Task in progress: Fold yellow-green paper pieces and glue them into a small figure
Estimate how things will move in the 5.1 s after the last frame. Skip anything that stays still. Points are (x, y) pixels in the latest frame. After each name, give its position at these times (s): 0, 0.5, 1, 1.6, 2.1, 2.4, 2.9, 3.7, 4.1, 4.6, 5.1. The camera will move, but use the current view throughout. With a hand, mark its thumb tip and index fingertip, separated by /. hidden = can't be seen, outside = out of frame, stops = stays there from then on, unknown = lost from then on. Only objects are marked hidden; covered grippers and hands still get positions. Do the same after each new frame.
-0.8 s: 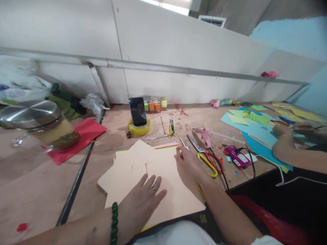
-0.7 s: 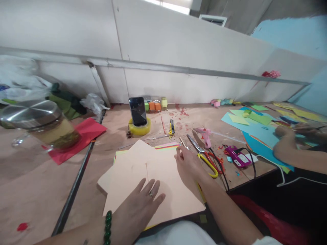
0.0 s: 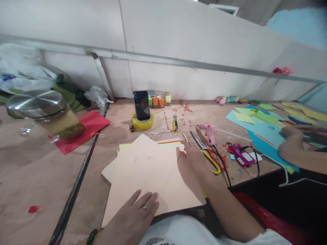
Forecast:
peach paper sheet: (152, 177) (152, 177) (152, 177) (152, 177) (152, 179) (150, 178) (155, 176) (157, 172) stops
left hand: (138, 216)/(159, 205) (137, 216)/(158, 206) (137, 217)/(157, 207) (147, 216)/(157, 207) (145, 219)/(159, 209) (135, 207)/(144, 184) (131, 198)/(149, 186) (140, 184)/(131, 194) (142, 181)/(129, 191) stops
right hand: (180, 153)/(179, 148) (172, 169)/(175, 168) (186, 151)/(185, 154) (172, 171)/(173, 169) (157, 169)/(153, 155) (159, 167)/(161, 161) (178, 176)/(169, 176) (173, 181)/(175, 186) (173, 180)/(175, 185) (173, 180)/(179, 186) (172, 180)/(180, 186)

